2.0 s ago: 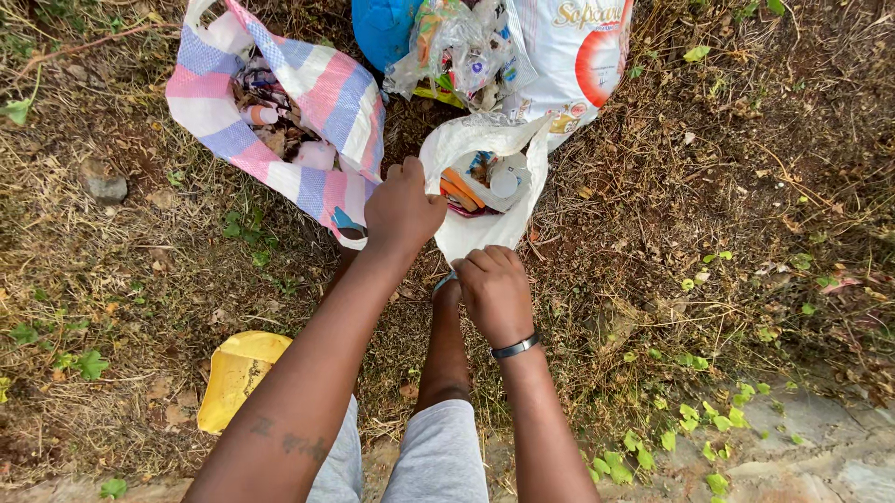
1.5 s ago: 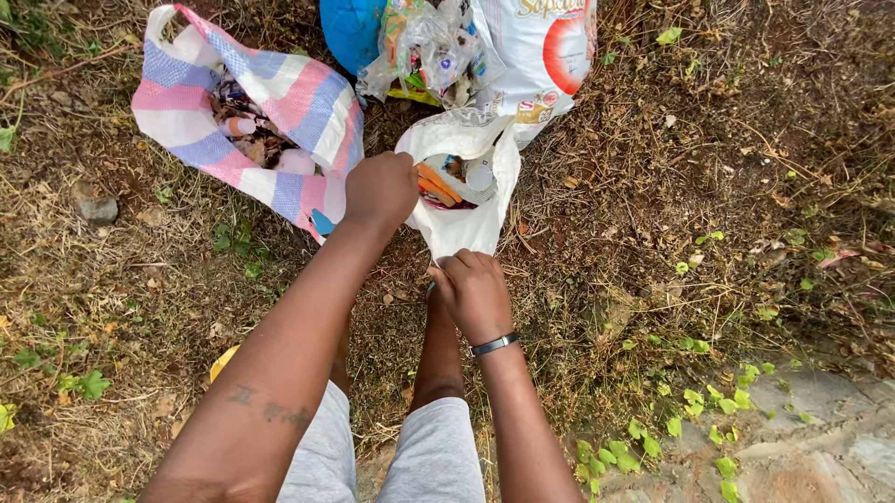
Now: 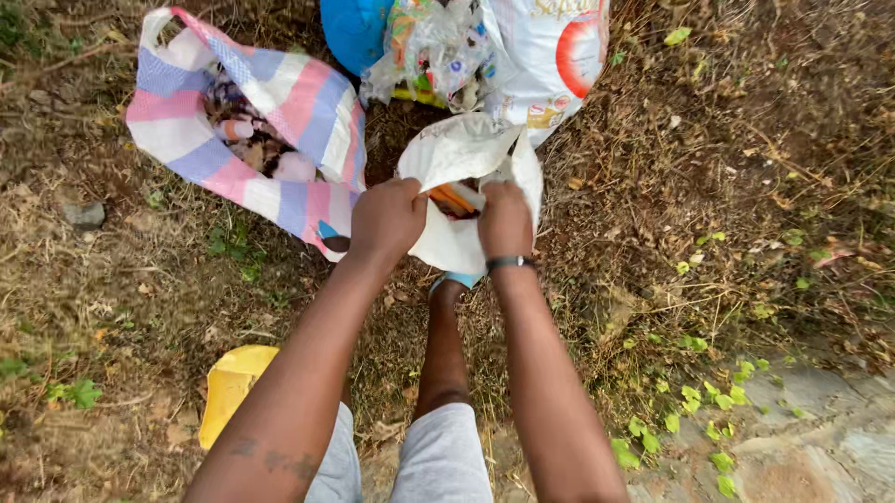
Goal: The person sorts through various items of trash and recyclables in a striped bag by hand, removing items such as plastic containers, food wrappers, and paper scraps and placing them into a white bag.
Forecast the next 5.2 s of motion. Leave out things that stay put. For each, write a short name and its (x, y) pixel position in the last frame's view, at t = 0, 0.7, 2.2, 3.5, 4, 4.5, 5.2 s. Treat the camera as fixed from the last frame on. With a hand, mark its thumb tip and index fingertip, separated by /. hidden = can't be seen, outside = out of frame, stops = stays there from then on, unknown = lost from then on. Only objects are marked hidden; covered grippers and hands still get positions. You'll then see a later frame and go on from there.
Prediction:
white milk pouch: (478, 177) (478, 177) (478, 177) (478, 177) (478, 177) (477, 224) (511, 215)
left hand: (421, 191)/(412, 197) (419, 190)/(409, 197) (413, 192)/(404, 200) (417, 182)/(407, 193) (416, 175)/(403, 191) (407, 206)/(392, 219) (405, 195)/(396, 215)
right hand: (492, 197)/(484, 187) (483, 205)/(486, 208) (499, 186)/(495, 171) (524, 152)/(524, 141) (510, 179)/(512, 160) (491, 264)/(488, 236) (530, 258)/(545, 240)

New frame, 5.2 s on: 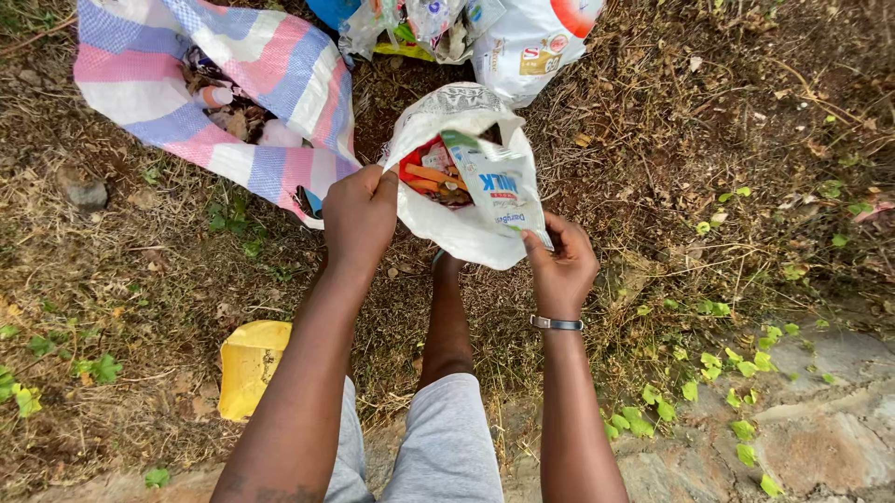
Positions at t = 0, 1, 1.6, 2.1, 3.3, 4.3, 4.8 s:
small white woven bag: (461, 175) (455, 180) (447, 148) (457, 161) (453, 164) (454, 174) (444, 172)
white milk pouch: (499, 189) (488, 31) (435, 17) stops
pink Bitez snack wrapper: hidden hidden hidden (443, 142) (460, 204) (470, 168) (477, 164)
left hand: (391, 173)/(384, 194) (395, 177)/(386, 194) (393, 143)/(388, 149) (392, 130)/(401, 156) (403, 150)/(409, 178) (423, 194)/(422, 201) (411, 184)/(414, 187)
right hand: (529, 233)/(544, 214) (550, 93)/(547, 83) (438, 237)/(437, 231) (440, 187)/(439, 169) (498, 218)/(508, 211) (485, 213)/(492, 202) (501, 204)/(510, 195)

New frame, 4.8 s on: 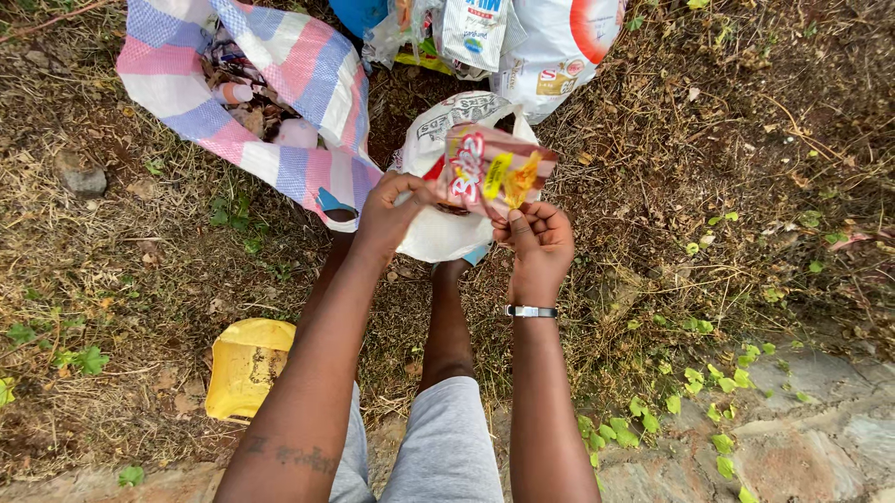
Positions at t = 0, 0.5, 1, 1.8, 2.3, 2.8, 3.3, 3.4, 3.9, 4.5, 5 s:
small white woven bag: (461, 177) (466, 163) (456, 160) (476, 159) (470, 172) (478, 188) (474, 176) (474, 177) (477, 186) (483, 180) (481, 170)
pink Bitez snack wrapper: (496, 172) (527, 42) (288, 2) stops
pink Bitez snack wrapper: hidden hidden hidden hidden (493, 185) (584, 216) (608, 131) (593, 113) (544, 38) outside outside
red mesh bag: (435, 169) (435, 169) (435, 169) (435, 169) (435, 169) (435, 169) (435, 169) (435, 169) (435, 169) (435, 169) (489, 154)
left hand: (429, 187)/(431, 190) (422, 175)/(418, 132) (419, 156)/(409, 135) (437, 167)/(435, 155) (428, 175)/(426, 170) (424, 189)/(420, 188) (415, 174)/(410, 175) (413, 175)/(409, 175) (415, 190)/(413, 186) (424, 183)/(424, 182) (423, 168)/(421, 167)
right hand: (516, 212)/(525, 205) (553, 87)/(558, 80) (513, 113)/(505, 104) (497, 111)/(492, 104) (516, 192)/(516, 189) (630, 234)/(630, 229) (640, 168)/(652, 161) (631, 150)/(641, 144) (582, 70)/(589, 66) (587, 108)/(583, 97) (505, 176)/(509, 157)

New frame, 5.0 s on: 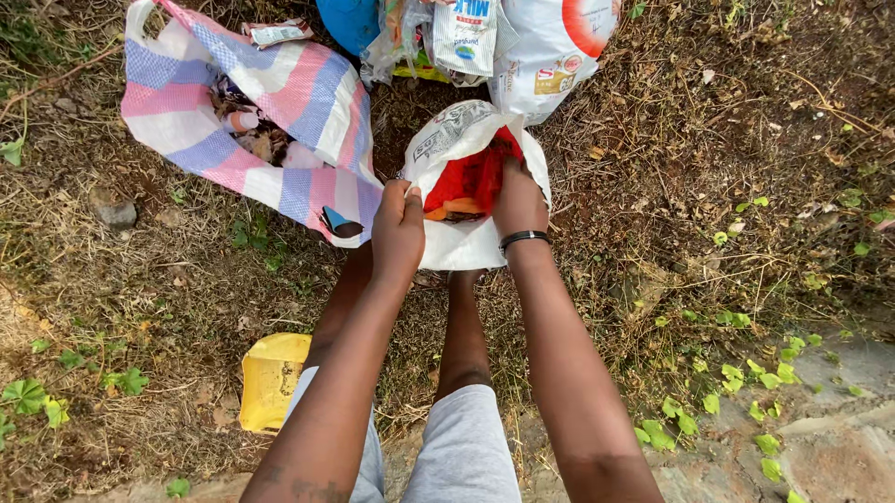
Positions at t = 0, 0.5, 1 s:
small white woven bag: (475, 184) (465, 190) (453, 204)
red mesh bag: (473, 176) (462, 190) (502, 189)
right hand: (503, 186)/(505, 166) (492, 210)/(493, 202) (524, 223)/(515, 200)

